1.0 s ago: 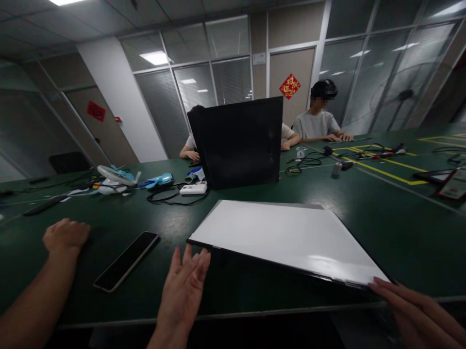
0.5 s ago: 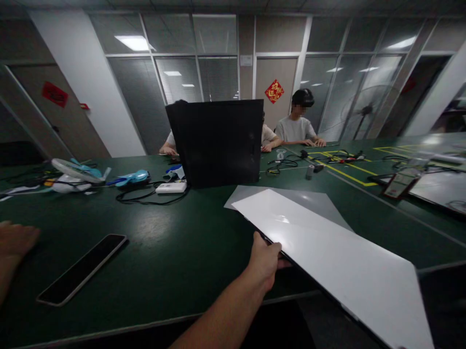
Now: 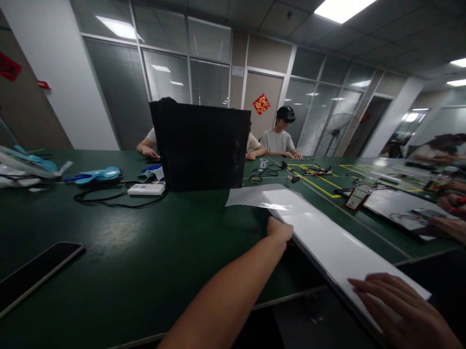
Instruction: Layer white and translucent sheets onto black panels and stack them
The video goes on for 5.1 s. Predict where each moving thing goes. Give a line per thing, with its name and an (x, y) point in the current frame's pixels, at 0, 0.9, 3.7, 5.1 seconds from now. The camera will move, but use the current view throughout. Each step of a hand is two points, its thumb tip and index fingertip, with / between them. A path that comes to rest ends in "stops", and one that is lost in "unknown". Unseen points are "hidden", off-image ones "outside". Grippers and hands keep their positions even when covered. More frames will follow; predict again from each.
black panel: (320, 269) hidden (181, 253) (181, 253)
glossy white sheet: (335, 247) (325, 248) (327, 241) (182, 248)
right hand: (359, 294)/(346, 271) (279, 220)/(277, 204) (345, 286)/(334, 266) unknown

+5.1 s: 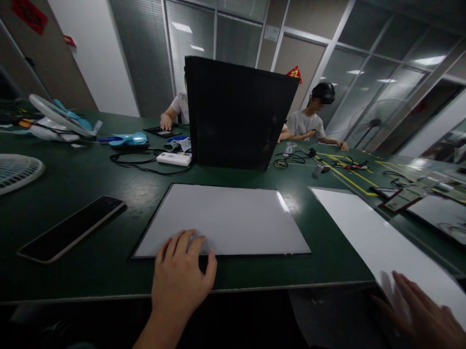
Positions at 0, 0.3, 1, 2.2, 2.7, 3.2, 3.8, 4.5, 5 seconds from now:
white sheet: (379, 242) (358, 232) (306, 208) (231, 220) (231, 220) (231, 220) hidden hidden hidden
translucent sheet: (317, 213) (317, 213) (317, 213) (317, 213) (319, 214) (322, 216) (228, 220) (232, 221) (232, 221)
translucent sheet: hidden hidden hidden hidden hidden (394, 231) (394, 231) (349, 219) (325, 213)
left hand: (208, 251)/(204, 240) (207, 250)/(204, 239) (204, 247)/(189, 218) (214, 257)/(212, 237) (214, 256)/(212, 238) (211, 256)/(205, 226) (212, 257)/(215, 239) stops

